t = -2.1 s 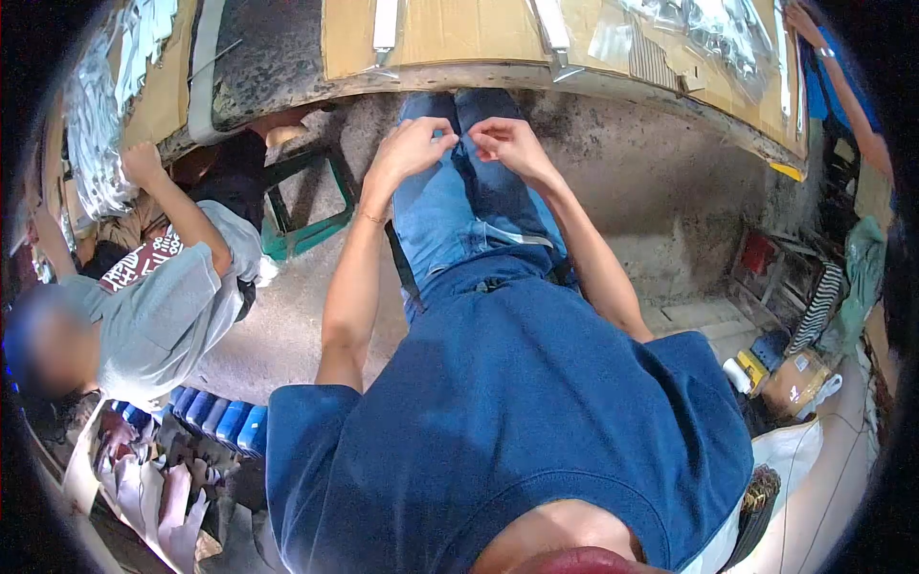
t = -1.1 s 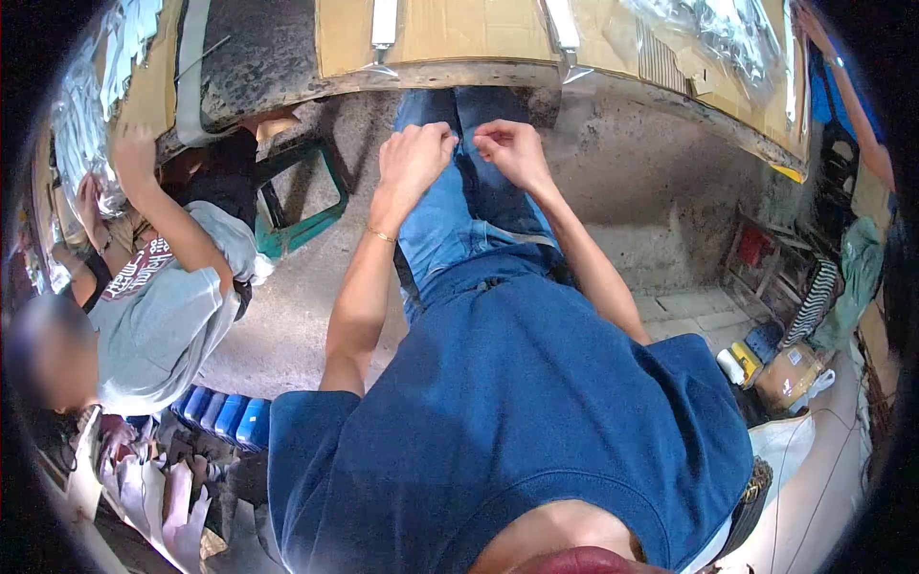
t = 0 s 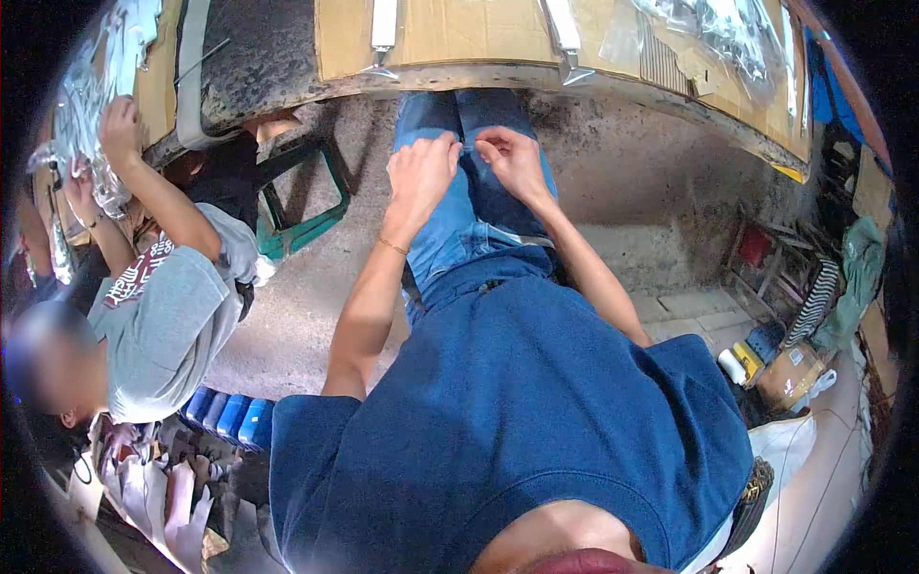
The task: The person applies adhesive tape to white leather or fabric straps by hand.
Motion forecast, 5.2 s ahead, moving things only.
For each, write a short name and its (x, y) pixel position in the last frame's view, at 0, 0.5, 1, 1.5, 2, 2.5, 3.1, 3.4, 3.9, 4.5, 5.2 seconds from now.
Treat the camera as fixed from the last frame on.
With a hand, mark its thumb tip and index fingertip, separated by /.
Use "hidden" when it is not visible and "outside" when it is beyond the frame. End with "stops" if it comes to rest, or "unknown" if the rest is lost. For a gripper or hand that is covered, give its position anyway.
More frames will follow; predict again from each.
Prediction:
roll of clear tape: hidden hidden hidden hidden (398, 133) outside outside (303, 12) outside stops
white Y-shaped suspender strap: (383, 23) (383, 23) (383, 23) (383, 23) (383, 23) (383, 23) (383, 23) (383, 23) outside outside outside
left hand: (458, 146)/(448, 147) (460, 150)/(447, 154) (460, 146)/(449, 147) (436, 127)/(426, 132) (414, 117)/(409, 108) (298, 0)/outside outside outside unknown

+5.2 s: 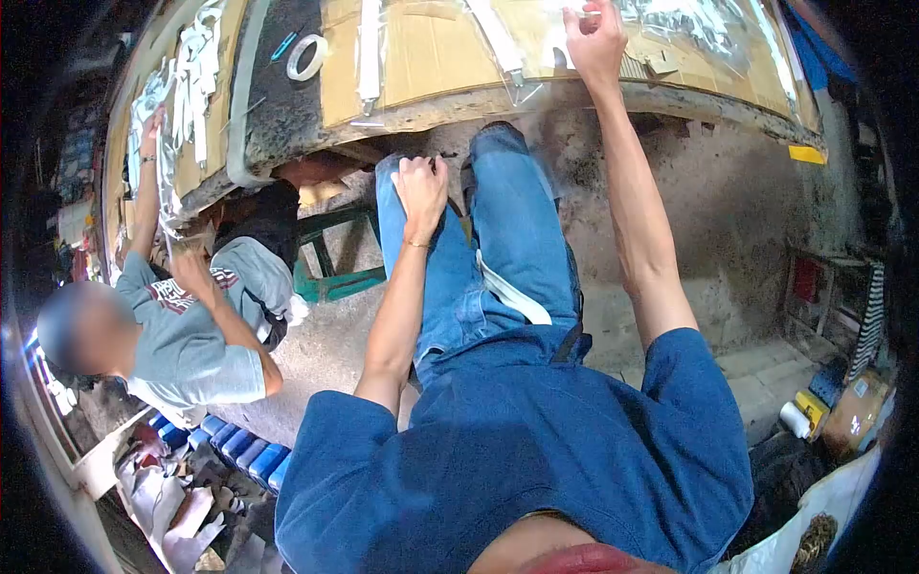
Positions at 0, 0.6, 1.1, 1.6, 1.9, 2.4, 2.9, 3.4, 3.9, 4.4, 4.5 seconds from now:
white Y-shaped suspender strap: (370, 43) (370, 43) (370, 43) (370, 43) (370, 43) outside outside hidden (121, 64) (203, 95) (208, 93)
left hand: (440, 160)/(433, 170) (445, 159)/(436, 169) (446, 150)/(434, 162) (448, 156)/(439, 164) (444, 151)/(421, 161) outside outside unknown

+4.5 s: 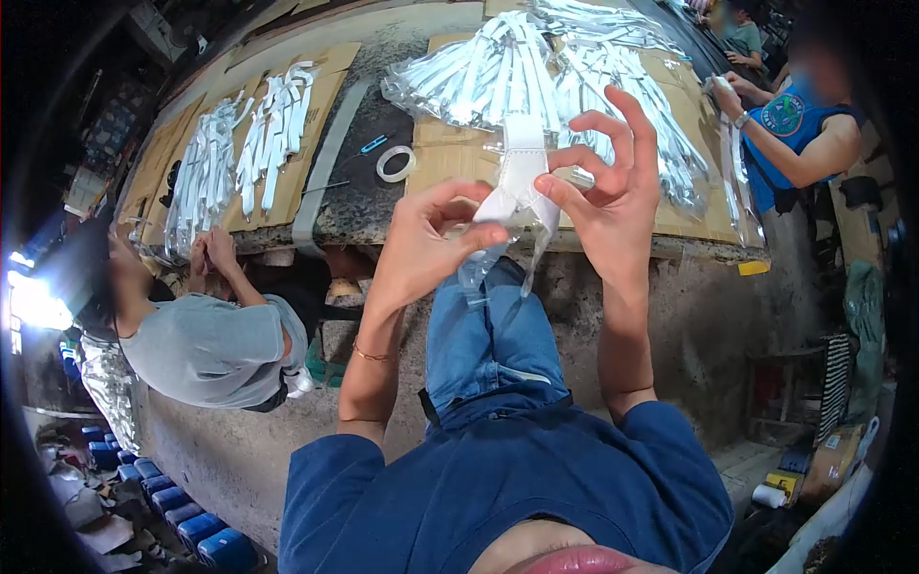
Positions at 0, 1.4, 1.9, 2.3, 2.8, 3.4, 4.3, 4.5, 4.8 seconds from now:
white Y-shaped suspender strap: (518, 187) (504, 193) (487, 203) (485, 203) (510, 194) (511, 156) (495, 157) stops
left hand: (497, 217)/(491, 198) (474, 225)/(480, 214) (464, 214)/(454, 178) (478, 195)/(453, 165) (500, 237)/(494, 216) (478, 178)/(471, 162) (480, 169)/(476, 156) (483, 165)/(469, 122) (482, 159)/(460, 114)
right hand: (542, 180)/(604, 90) (522, 189)/(560, 104) (501, 205)/(529, 109) (498, 205)/(525, 105) (529, 186)/(576, 88) (534, 164)/(596, 68) (510, 164)/(562, 58) (507, 158)/(561, 53) (508, 146)/(562, 54)

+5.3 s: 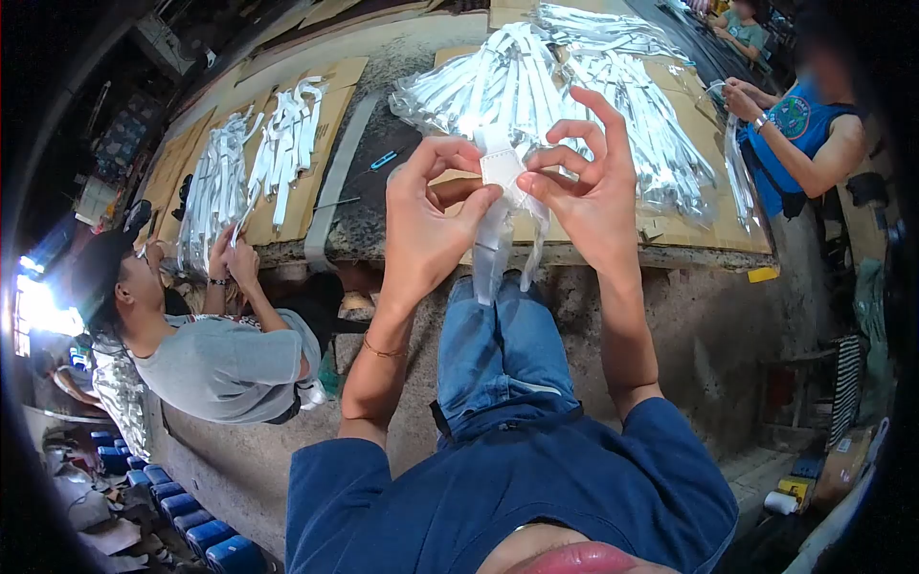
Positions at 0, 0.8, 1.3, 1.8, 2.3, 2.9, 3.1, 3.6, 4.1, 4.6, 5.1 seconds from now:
white Y-shaped suspender strap: (504, 184) (490, 210) (489, 214) (482, 220) (487, 224) (487, 222) (485, 219) (494, 205) (504, 198) (507, 194) (514, 187)
left hand: (494, 192)/(475, 153) (481, 205)/(498, 195) (480, 194)/(489, 186) (470, 205)/(487, 190) (470, 189)/(486, 179) (472, 185)/(481, 174) (471, 186)/(480, 175) (486, 211)/(487, 149) (493, 200)/(483, 148) (488, 197)/(489, 195) (490, 202)/(487, 174)
right hand: (522, 181)/(570, 94) (511, 200)/(577, 71) (536, 191)/(553, 126) (513, 213)/(535, 134) (494, 214)/(491, 149) (490, 190)/(484, 126) (490, 191)/(484, 125) (497, 208)/(498, 178) (509, 205)/(510, 192) (508, 185)/(503, 170) (511, 180)/(511, 158)

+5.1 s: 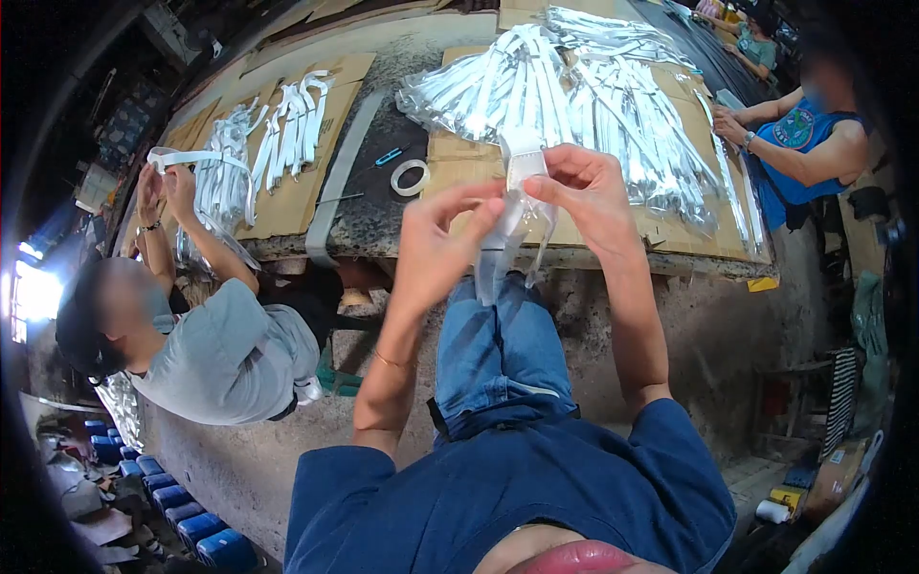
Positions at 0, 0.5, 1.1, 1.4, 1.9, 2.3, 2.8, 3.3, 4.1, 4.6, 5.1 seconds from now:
roll of clear tape: (409, 178) (409, 178) (409, 178) (409, 178) (409, 178) (409, 172) (433, 291) (469, 388) (493, 346) (487, 317) (483, 293)
white Y-shaped suspender strap: (523, 191) (525, 188) (509, 96) (496, 102) (490, 129) (471, 231) stops
left hand: (501, 207)/(499, 178) (527, 196)/(526, 133) (522, 173)/(495, 122) (494, 221)/(499, 208) (434, 216)/(417, 198) (420, 185)/(415, 169) (432, 275)/(440, 262) (480, 371)/(487, 368) (506, 351)/(495, 326) (485, 317)/(478, 312) (474, 297)/(476, 290)
right hand: (523, 185)/(523, 162) (532, 174)/(542, 138) (493, 76)/(474, 77) (504, 56)/(496, 59) (499, 99)/(509, 82) (437, 177)/(437, 173) (463, 254)/(451, 254) (499, 356)/(490, 347) (500, 327)/(499, 331) (498, 307)/(497, 303) (491, 293)/(492, 290)

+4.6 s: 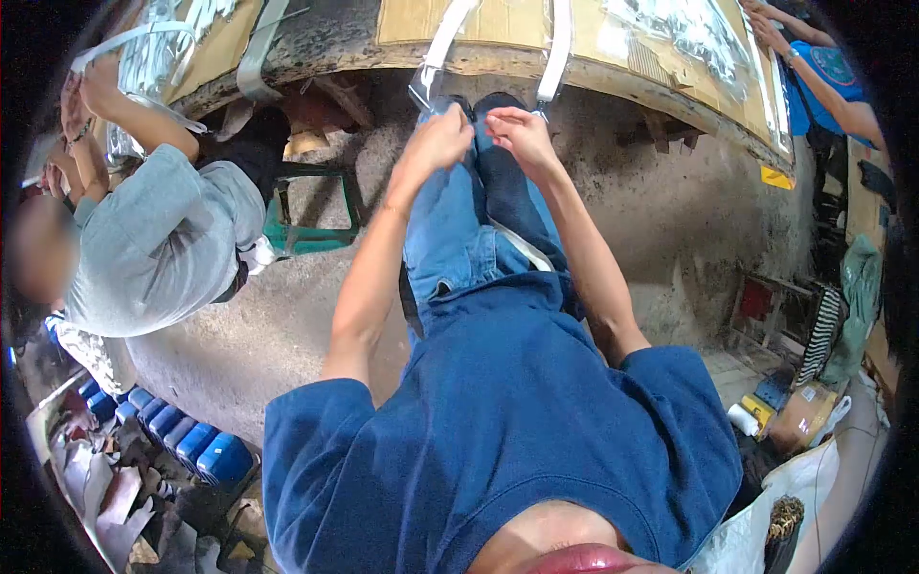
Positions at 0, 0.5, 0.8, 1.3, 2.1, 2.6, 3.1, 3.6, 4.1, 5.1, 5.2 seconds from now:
roll of clear tape: (473, 130) (465, 105) (465, 105) (464, 106) (459, 100) (455, 101) (423, 62) (381, 16) outside (355, 1) outside
left hand: (470, 129)/(460, 125) (453, 108)/(456, 101) (456, 103)/(456, 99) (456, 108)/(456, 104) (457, 108)/(457, 110) (444, 103)/(442, 107) (457, 119)/(456, 121) (391, 11)/(372, 20) (396, 3)/outside outside outside
right hand: (488, 119)/(484, 115) (476, 105)/(476, 103) (476, 105)/(475, 103) (475, 107)/(476, 104) (474, 104)/(476, 103) (488, 97)/(490, 93) (469, 115)/(470, 80) (419, 4)/outside outside outside outside

